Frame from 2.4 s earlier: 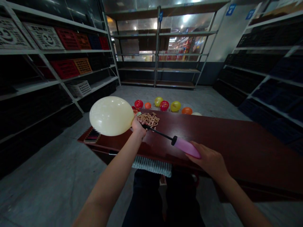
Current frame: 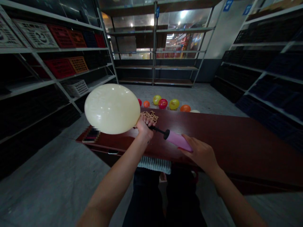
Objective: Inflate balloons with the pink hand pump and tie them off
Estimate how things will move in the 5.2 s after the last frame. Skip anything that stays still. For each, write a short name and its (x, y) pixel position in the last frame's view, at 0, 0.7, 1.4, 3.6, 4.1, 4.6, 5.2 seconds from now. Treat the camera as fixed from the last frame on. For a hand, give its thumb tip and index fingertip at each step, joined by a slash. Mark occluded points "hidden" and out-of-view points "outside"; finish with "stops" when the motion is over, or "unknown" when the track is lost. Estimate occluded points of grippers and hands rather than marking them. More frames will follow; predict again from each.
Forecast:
cream balloon: (113, 108) (107, 112) (114, 117) (119, 113) (115, 115) (106, 115) (106, 110)
pink hand pump: (176, 139) (180, 141) (173, 137) (169, 141) (170, 138) (180, 144) (167, 131)
left hand: (144, 114)/(144, 122) (140, 113)/(140, 121) (143, 116)/(142, 122) (144, 116)/(145, 124) (141, 115)/(141, 122) (134, 114)/(134, 121) (142, 110)/(143, 119)
right hand: (181, 147)/(183, 136) (184, 147)/(184, 138) (179, 145)/(181, 134) (174, 147)/(175, 139) (179, 145)/(178, 135) (186, 149)/(186, 139) (172, 140)/(174, 128)

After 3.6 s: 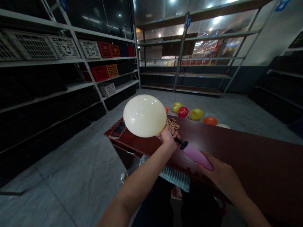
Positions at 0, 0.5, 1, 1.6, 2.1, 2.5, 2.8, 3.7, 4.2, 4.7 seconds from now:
cream balloon: (145, 116) (141, 117) (133, 116) (136, 112) (132, 113) (129, 114) (143, 107) (132, 117) (137, 111) (134, 115)
pink hand pump: (193, 153) (194, 151) (205, 160) (192, 143) (209, 156) (207, 153) (195, 142) (211, 152) (195, 141) (202, 150)
left hand: (168, 122)/(168, 131) (165, 121)/(164, 128) (158, 119)/(157, 126) (167, 116)/(168, 126) (159, 118)/(157, 124) (159, 114)/(160, 122) (169, 114)/(170, 123) (158, 116)/(158, 123) (168, 114)/(169, 124) (161, 116)/(160, 124)
right hand: (198, 161)/(199, 153) (204, 160)/(203, 149) (213, 168)/(213, 156) (197, 153)/(200, 141) (214, 165)/(217, 153) (212, 162)/(213, 150) (200, 151)/(202, 141) (222, 162)/(220, 144) (201, 150)/(201, 134) (215, 160)/(211, 144)

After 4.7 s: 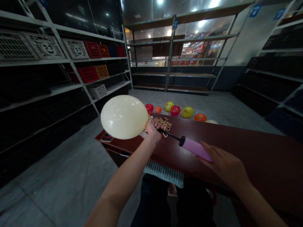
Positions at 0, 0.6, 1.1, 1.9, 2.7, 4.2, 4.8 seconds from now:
cream balloon: (125, 117) (116, 113) (129, 112) (123, 121) (132, 116) hidden (195, 98)
pink hand pump: (192, 146) (200, 147) (186, 140) (200, 151) (181, 143) (202, 151) (202, 151)
left hand: (153, 116)/(152, 124) (150, 112)/(151, 120) (160, 114)/(161, 123) (153, 118)/(153, 127) (160, 121)/(159, 127) unknown
right hand: (205, 155)/(200, 141) (205, 155)/(205, 144) (191, 149)/(194, 137) (207, 159)/(204, 148) (179, 149)/(178, 134) (186, 136)/(177, 127) (187, 121)/(183, 115)

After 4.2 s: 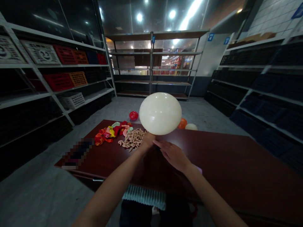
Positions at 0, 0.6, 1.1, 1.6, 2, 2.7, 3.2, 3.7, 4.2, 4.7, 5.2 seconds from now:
cream balloon: hidden (171, 108) (169, 110) (167, 109) (172, 105) (169, 101) (167, 103) (170, 102) (169, 101) (169, 103) (167, 108)
beige tying cord: hidden hidden hidden hidden hidden hidden (151, 120) (163, 113) (162, 116) (160, 113) (166, 113)
right hand: (164, 149)/(154, 140) (166, 131)/(162, 125) (167, 128)/(164, 129) (167, 125)/(166, 126) (171, 120)/(169, 121) (169, 112)/(168, 114) (167, 113)/(165, 115) (169, 112)/(167, 114) (168, 112)/(167, 114) (168, 111)/(168, 113) (166, 112)/(163, 114)

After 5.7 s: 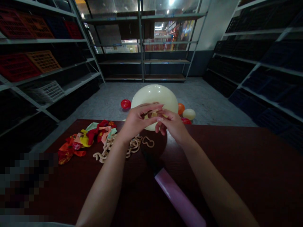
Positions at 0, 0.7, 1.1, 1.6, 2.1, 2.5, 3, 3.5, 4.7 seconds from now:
cream balloon: (155, 104) (158, 99) (160, 100) (156, 109) (155, 110) (157, 110) (166, 104) (165, 103) (164, 101)
beige tying cord: (154, 115) (157, 111) (159, 113) (160, 111) (163, 112) (157, 113) (155, 118) (164, 109) (169, 114)
left hand: (161, 118)/(164, 107) (162, 113)/(164, 109) (164, 116)/(166, 106) (161, 115)/(164, 112) (160, 117)/(164, 113) (157, 106)/(157, 106) (158, 106)/(158, 106) (159, 107)/(161, 107) (168, 117)/(167, 116)
right hand: (155, 115)/(153, 115) (159, 112)/(154, 112) (160, 112)/(157, 115) (164, 111)/(157, 111) (169, 104)/(163, 108) (157, 116)/(158, 122) (150, 124)/(158, 122) (169, 112)/(176, 113) (168, 111)/(177, 115)

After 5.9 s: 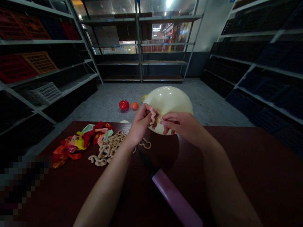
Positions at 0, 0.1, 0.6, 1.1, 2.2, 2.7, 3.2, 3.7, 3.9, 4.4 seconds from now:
cream balloon: (168, 108) (167, 109) (162, 107) (162, 106) (163, 111) (163, 108) (165, 102) (162, 98) (161, 98) (159, 94)
beige tying cord: (154, 118) (153, 117) (156, 116) (152, 112) (160, 108) (160, 107) (164, 103) (162, 105) (162, 105) (159, 110)
left hand: (159, 111)/(152, 114) (159, 111)/(152, 115) (162, 112)/(156, 116) (157, 105)/(149, 107) (161, 107)/(157, 111) (160, 106)/(158, 109) (164, 109)/(162, 106) (162, 111)/(161, 107) (164, 113)/(164, 110) (157, 113)/(159, 113)
right hand: (163, 122)/(161, 126) (164, 117)/(162, 121) (158, 118)/(156, 116) (154, 117)/(155, 118) (157, 115)/(155, 114) (154, 116)/(156, 114) (164, 109)/(164, 111) (163, 111)/(163, 111) (163, 111)/(163, 111) (161, 113)/(158, 113)

